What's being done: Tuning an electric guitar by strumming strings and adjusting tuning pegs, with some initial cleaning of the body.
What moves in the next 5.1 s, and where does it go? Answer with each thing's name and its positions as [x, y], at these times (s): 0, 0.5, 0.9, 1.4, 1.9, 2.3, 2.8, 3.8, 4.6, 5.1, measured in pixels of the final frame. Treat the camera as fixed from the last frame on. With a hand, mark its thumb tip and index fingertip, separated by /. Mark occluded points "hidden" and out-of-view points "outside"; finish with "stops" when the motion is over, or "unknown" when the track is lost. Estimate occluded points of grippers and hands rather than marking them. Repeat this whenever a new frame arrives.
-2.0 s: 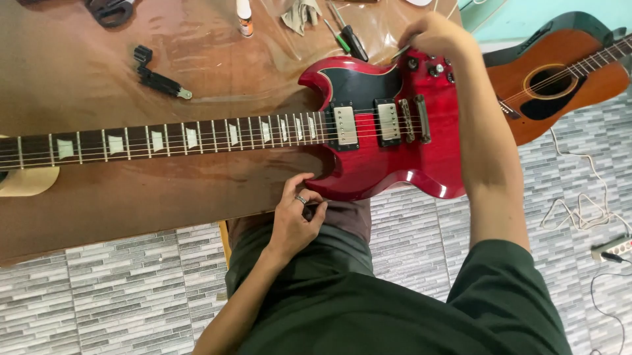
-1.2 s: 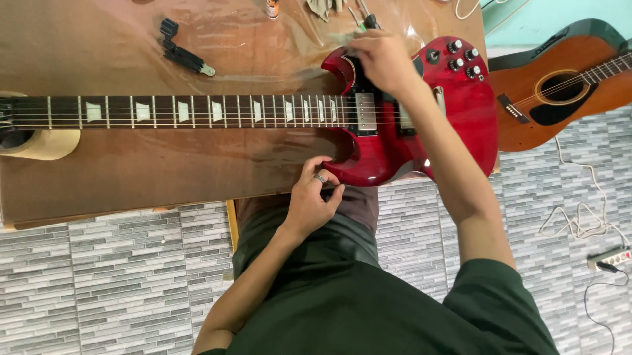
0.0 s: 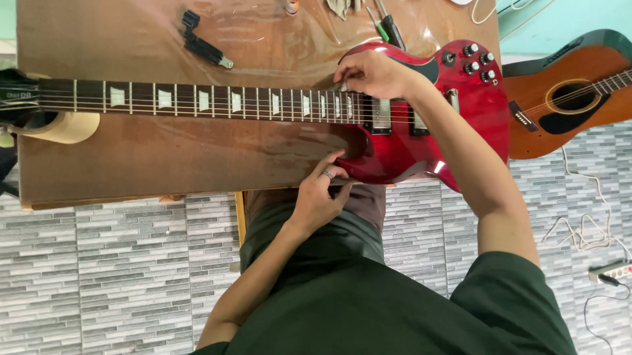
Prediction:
small grey cleaning cloth: [345, 85] [328, 125] [338, 153] [352, 132] [341, 133] [333, 130] [351, 89] [342, 131] [314, 127] [205, 126]
left hand: [351, 185]/[345, 181] [334, 174]/[319, 144] [330, 154]/[336, 141] [353, 131]/[332, 125] [349, 139]/[328, 131] [332, 132]/[322, 128] [345, 151]/[344, 138] [341, 132]/[326, 131] [316, 124]/[292, 128] [176, 103]/[178, 103]
right hand: [347, 83]/[337, 83] [355, 132]/[341, 129] [338, 160]/[337, 148] [368, 145]/[369, 134] [368, 143]/[369, 139] [369, 144]/[370, 139] [372, 81]/[354, 75] [340, 64]/[335, 52] [341, 133]/[347, 131] [324, 134]/[363, 100]

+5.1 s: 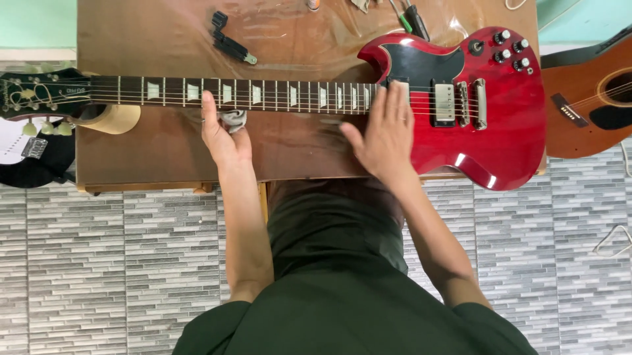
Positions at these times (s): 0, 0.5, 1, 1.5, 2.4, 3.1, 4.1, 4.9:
small grey cleaning cloth: [232, 118] [237, 113] [360, 114] [362, 115] [103, 95] [242, 108] [259, 68] [259, 68]
left hand: [207, 97]/[209, 97] [199, 118]/[222, 92] [356, 123]/[347, 111] [373, 123]/[364, 108] [79, 99]/[91, 85] [226, 105]/[226, 98] [95, 158]/[85, 152] [57, 121]/[78, 128]
right hand: [342, 125]/[382, 91] [228, 137]/[242, 79] [377, 125]/[412, 91] [381, 126]/[417, 93] [384, 126]/[416, 94] [358, 129]/[393, 91] [396, 128]/[429, 102] [429, 128]/[427, 134]

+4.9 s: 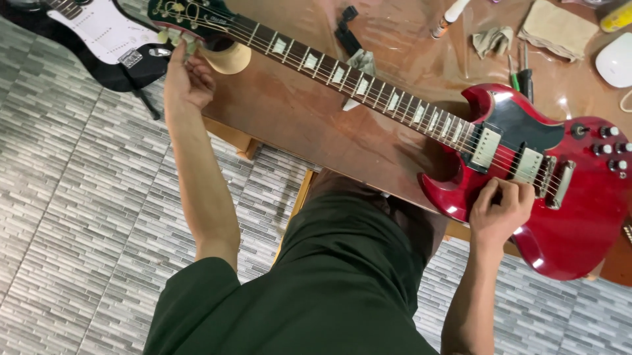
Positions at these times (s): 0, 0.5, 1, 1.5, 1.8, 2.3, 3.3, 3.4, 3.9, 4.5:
left hand: [184, 39]/[195, 52] [187, 42]/[192, 54] [195, 42]/[190, 54] [182, 42]/[191, 65] [189, 48]/[193, 49] [192, 41]/[196, 50] [189, 49]/[197, 66] [189, 49]/[196, 67] [189, 52]/[199, 60] [188, 47]/[196, 60]
right hand: [500, 182]/[495, 187] [502, 181]/[496, 184] [502, 183]/[497, 184] [505, 182]/[534, 168] [502, 181]/[499, 179] [503, 183]/[502, 184] [431, 142]/[449, 114] [432, 143]/[450, 116] [432, 146]/[466, 112] [493, 180]/[483, 190]

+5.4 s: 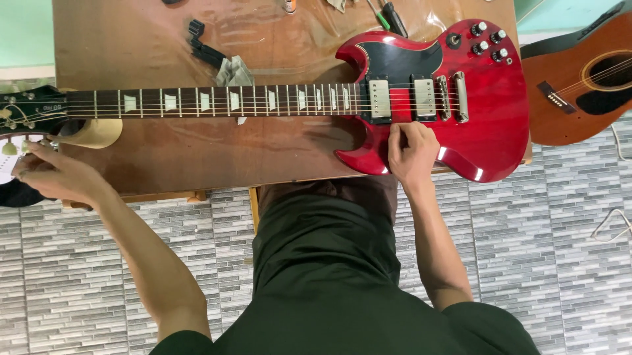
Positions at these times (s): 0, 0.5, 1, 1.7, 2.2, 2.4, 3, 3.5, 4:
left hand: [28, 146]/[36, 151] [40, 144]/[32, 140] [33, 146]/[61, 159] [34, 149]/[49, 147] [33, 147]/[44, 144] [34, 147]/[47, 143] [40, 146]/[59, 152] [42, 146]/[65, 161] [15, 157]/[59, 165]
right hand: [396, 125]/[394, 134] [395, 124]/[394, 133] [400, 125]/[444, 101] [396, 126]/[401, 112] [397, 124]/[407, 102] [398, 125]/[394, 129] [397, 122]/[401, 117] [400, 123]/[403, 118] [402, 125]/[397, 129]

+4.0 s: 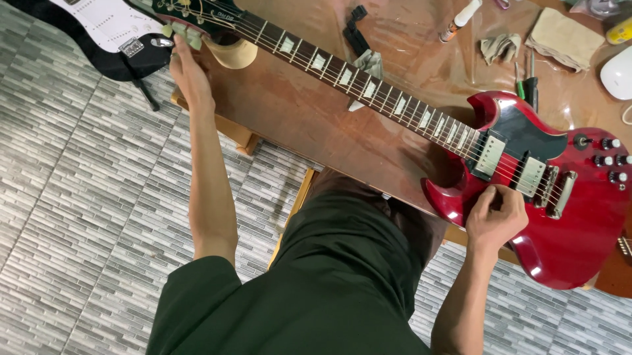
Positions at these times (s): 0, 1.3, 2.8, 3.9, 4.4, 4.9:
left hand: [176, 38]/[198, 64] [189, 37]/[199, 61] [200, 44]/[195, 42] [286, 57]/[279, 61] [286, 53]/[282, 60] [272, 45]/[281, 52]
right hand: [497, 190]/[489, 191] [498, 188]/[517, 171] [496, 188]/[490, 191] [491, 175]/[511, 146] [503, 163]/[509, 151] [495, 178]/[510, 151]

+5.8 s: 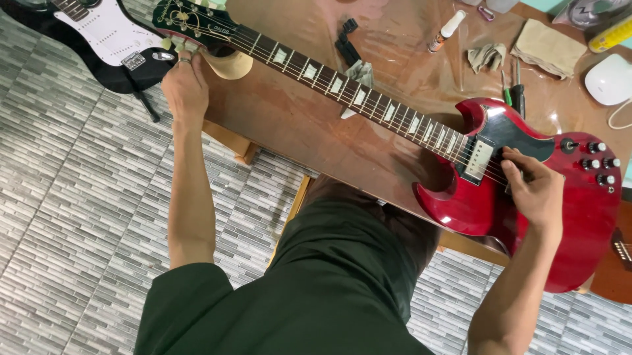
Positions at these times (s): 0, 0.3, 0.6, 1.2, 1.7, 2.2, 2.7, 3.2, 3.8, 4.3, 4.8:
left hand: [194, 55]/[195, 60] [187, 51]/[209, 75] [276, 63]/[277, 62] [278, 62]/[273, 70] [245, 58]/[246, 62] [182, 54]/[194, 77] [188, 56]/[200, 62] [281, 63]/[279, 59] [265, 56]/[275, 64] [179, 49]/[204, 68] [192, 51]/[196, 65]
right hand: [505, 163]/[505, 152] [493, 174]/[504, 154] [487, 185]/[503, 156] [493, 174]/[504, 155] [488, 179]/[502, 155] [503, 166]/[505, 154] [492, 177]/[503, 156] [489, 179]/[505, 155] [490, 181]/[504, 157] [501, 167]/[505, 154] [501, 168]/[505, 155]

